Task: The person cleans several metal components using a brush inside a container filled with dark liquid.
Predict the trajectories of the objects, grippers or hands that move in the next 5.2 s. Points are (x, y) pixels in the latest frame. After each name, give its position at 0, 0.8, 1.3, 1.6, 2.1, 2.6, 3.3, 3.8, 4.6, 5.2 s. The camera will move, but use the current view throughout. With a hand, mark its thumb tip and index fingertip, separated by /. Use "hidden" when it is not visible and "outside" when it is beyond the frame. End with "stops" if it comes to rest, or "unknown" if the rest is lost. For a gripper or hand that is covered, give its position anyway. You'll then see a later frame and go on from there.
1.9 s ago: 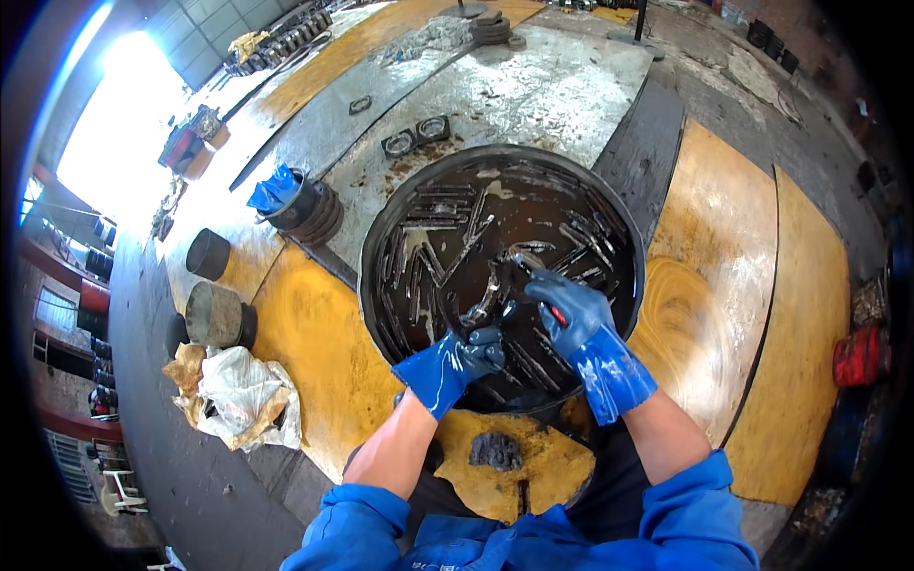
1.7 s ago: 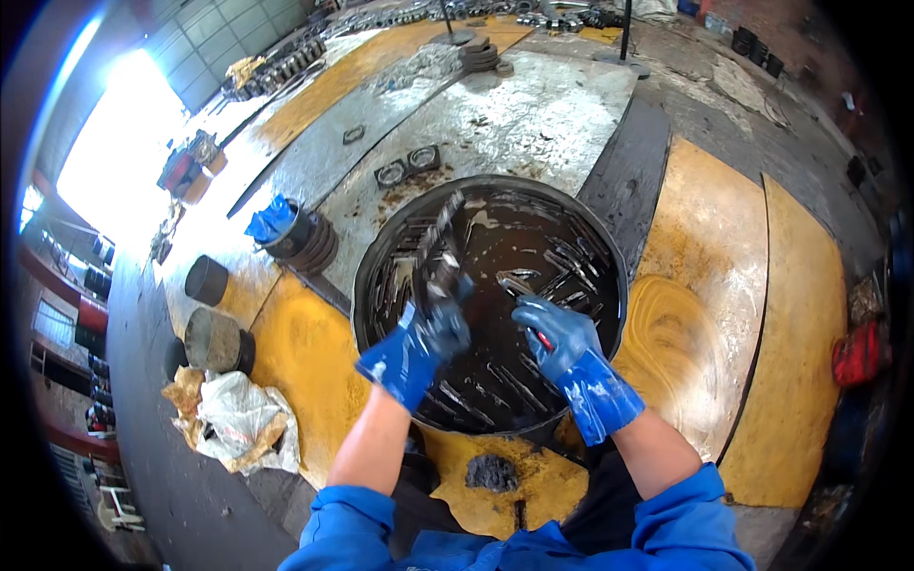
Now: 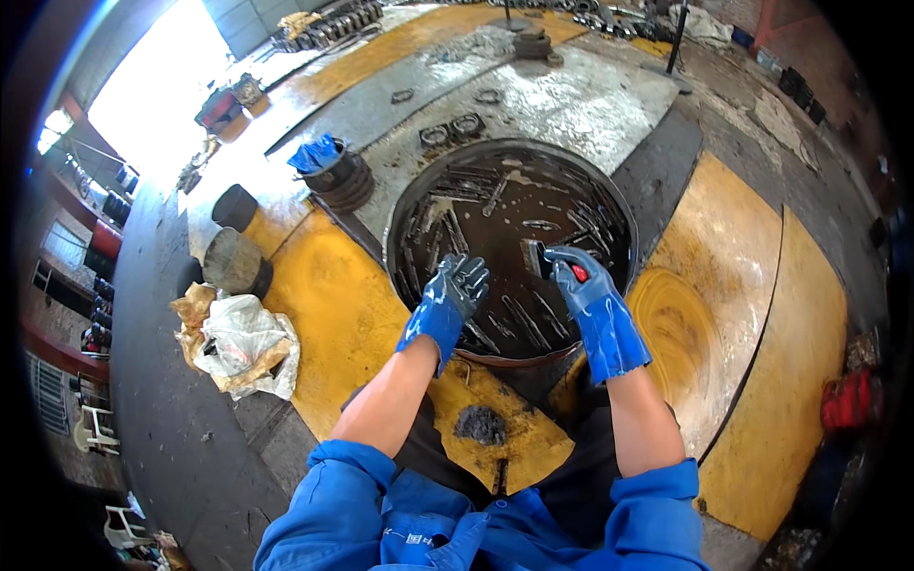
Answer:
red-handled brush: (548, 263) (554, 272) (543, 275) (536, 281) (534, 280) (534, 281) (541, 276) (561, 270) (583, 254) (585, 254)
left hand: (448, 256)/(469, 252) (480, 267)/(488, 271) (491, 269)/(502, 274) (499, 273)/(509, 275) (496, 274)/(506, 275) (495, 275)/(506, 276) (480, 269)/(492, 269) (463, 251)/(445, 236) (551, 308)/(544, 288) (537, 289)/(519, 283)
right hand: (557, 268)/(554, 256) (561, 264)/(556, 259) (540, 277)/(537, 270) (535, 282)/(532, 272) (533, 284)/(531, 273) (533, 284)/(529, 272) (541, 278)/(536, 268) (551, 265)/(550, 257) (578, 249)/(578, 242) (579, 248)/(579, 241)

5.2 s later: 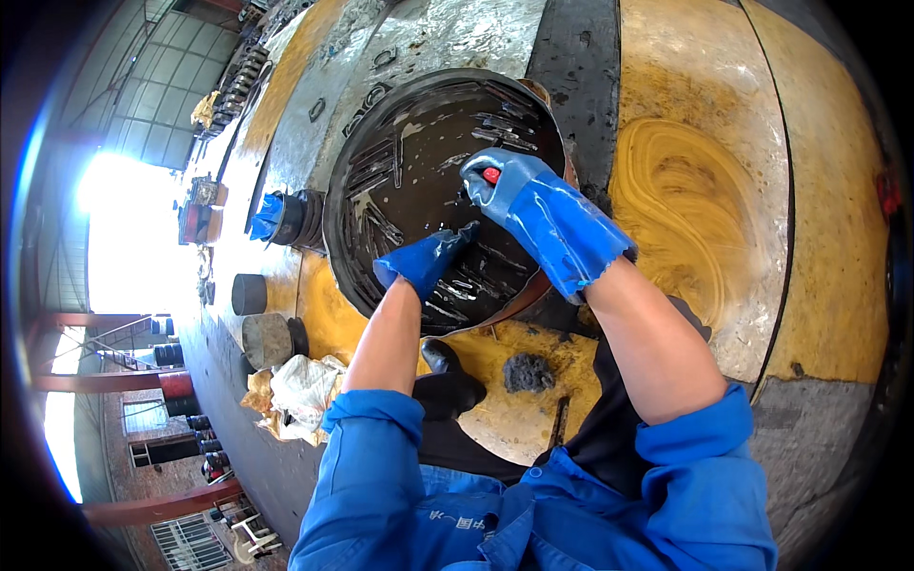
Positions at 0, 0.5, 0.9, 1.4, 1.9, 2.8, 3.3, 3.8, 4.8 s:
square metal plate with round hole: hidden hidden hidden hidden hidden hidden hidden (455, 244) (429, 230)
left hand: (469, 239)/(459, 238) (471, 242)/(461, 237) (482, 241)/(468, 232) (459, 255)/(445, 231) (483, 297)/(491, 245) (504, 277)/(515, 263) (484, 264)/(494, 253) (436, 252)/(449, 227) (395, 240)/(401, 234)

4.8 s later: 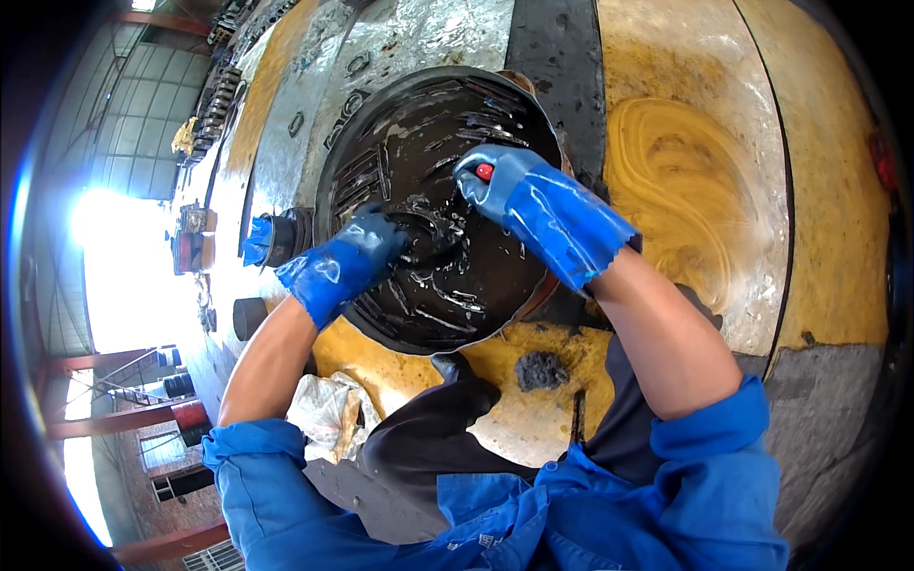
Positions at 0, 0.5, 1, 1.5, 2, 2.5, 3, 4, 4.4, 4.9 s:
red-handled brush: (474, 183) (483, 178) (487, 172) (491, 173) (496, 172) (497, 169) (493, 176) (502, 170) (507, 164) (513, 163)
square metal plate with round hole: (426, 238) (412, 224) (407, 234) (424, 235) hidden hidden hidden hidden hidden hidden
left hand: (391, 253)/(397, 246) (391, 221)/(390, 222) (390, 233)/(396, 222) (417, 234)/(420, 214) (439, 261)/(450, 226) (420, 243)/(410, 200) (413, 213)/(388, 193) (479, 310)/(481, 278) (467, 309)/(466, 293) (472, 301)/(468, 287)
right hand: (466, 183)/(467, 174) (470, 168)/(474, 162) (475, 166)/(476, 163) (480, 167)/(479, 163) (480, 168)/(483, 160) (486, 169)/(482, 158) (483, 176)/(481, 167) (486, 171)/(486, 159) (493, 158)/(494, 153) (500, 159)/(499, 149)

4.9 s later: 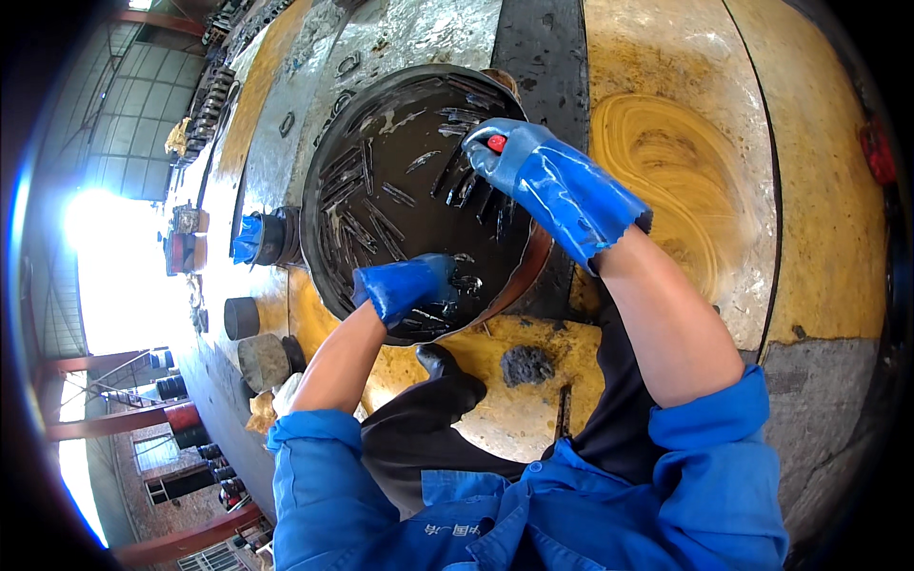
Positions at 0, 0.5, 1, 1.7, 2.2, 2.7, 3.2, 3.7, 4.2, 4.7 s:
red-handled brush: (486, 154) (480, 155) (481, 155) (482, 155) (483, 158) (475, 212) (465, 225) (466, 248) (475, 215) (485, 225)
square metal plate with round hole: hidden (421, 267) (389, 233) (409, 214) (429, 242) (445, 265) (456, 256) (458, 241) (436, 229) (411, 225)
left hand: (453, 296)/(450, 282) (439, 252)/(439, 249) (382, 203)/(387, 213) (391, 181)/(403, 189) (426, 214)/(437, 227) (446, 234)/(462, 242) (448, 247)/(446, 238) (460, 245)/(448, 234) (431, 235)/(433, 226) (408, 217)/(421, 213)
right hand: (473, 150)/(472, 142) (467, 153)/(467, 144) (466, 151)/(467, 145) (470, 151)/(470, 144) (471, 156)/(473, 150) (462, 209)/(469, 208) (457, 207)/(452, 218) (459, 253)/(459, 242) (463, 219)/(460, 211) (468, 230)/(469, 229)

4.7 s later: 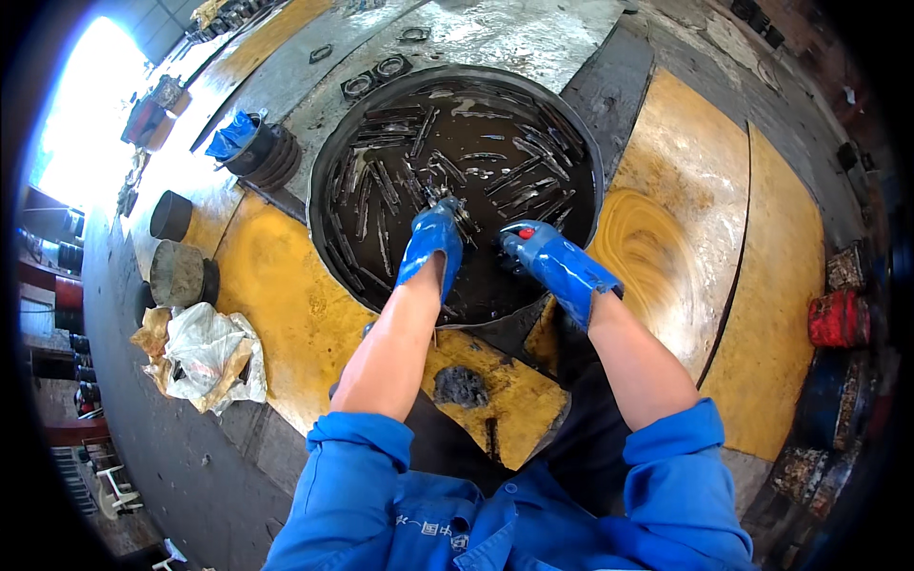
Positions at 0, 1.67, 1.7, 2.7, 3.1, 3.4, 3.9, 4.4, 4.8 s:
red-handled brush: (516, 243) (468, 232) (470, 232) (516, 235) (520, 240) (520, 233) (524, 232) (525, 238) (525, 239)
square metal plate with round hole: hidden hidden hidden hidden hidden (471, 289) (443, 268) (393, 171) (380, 168)
left hand: (444, 200)/(456, 203) (459, 214)/(476, 223) (459, 216)/(476, 223) (451, 315)/(453, 291) (449, 313)/(447, 283) (473, 287)/(471, 266) (461, 250)/(461, 231) (368, 193)/(384, 194) (359, 195)/(378, 193)
right hand: (500, 240)/(496, 240) (475, 242)/(478, 236) (474, 241)/(478, 235) (504, 225)/(509, 220) (508, 230)/(509, 225) (514, 221)/(516, 219) (521, 214)/(524, 219) (520, 221)/(524, 226) (521, 222)/(524, 225)

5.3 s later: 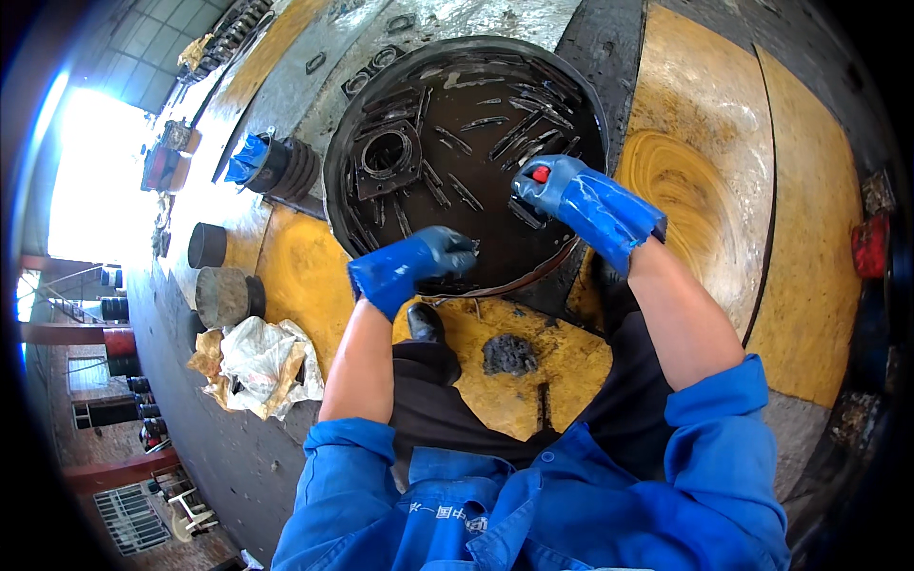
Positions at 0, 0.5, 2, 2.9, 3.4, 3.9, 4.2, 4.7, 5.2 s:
red-handled brush: (531, 198) (532, 196) (513, 216) (509, 228) (518, 202) (479, 234) (499, 228) (471, 245) (492, 239)
square metal plate with round hole: hidden hidden (483, 236) (491, 230) (471, 228) (476, 204) (477, 206) (475, 207) (483, 205)
left hand: (466, 248)/(465, 244) (490, 274)/(487, 269) (467, 239)/(473, 236) (483, 247)/(487, 236) (440, 211)/(448, 221) (434, 206)/(453, 223) (434, 203)/(444, 229) (436, 207)/(450, 225) (435, 206)/(452, 222)
right hand: (518, 185)/(521, 181) (517, 183)/(521, 182) (505, 203)/(503, 220) (515, 237)/(512, 231) (517, 182)/(516, 184) (481, 239)/(475, 233) (498, 237)/(494, 232) (493, 287)/(487, 278) (508, 260)/(498, 252)

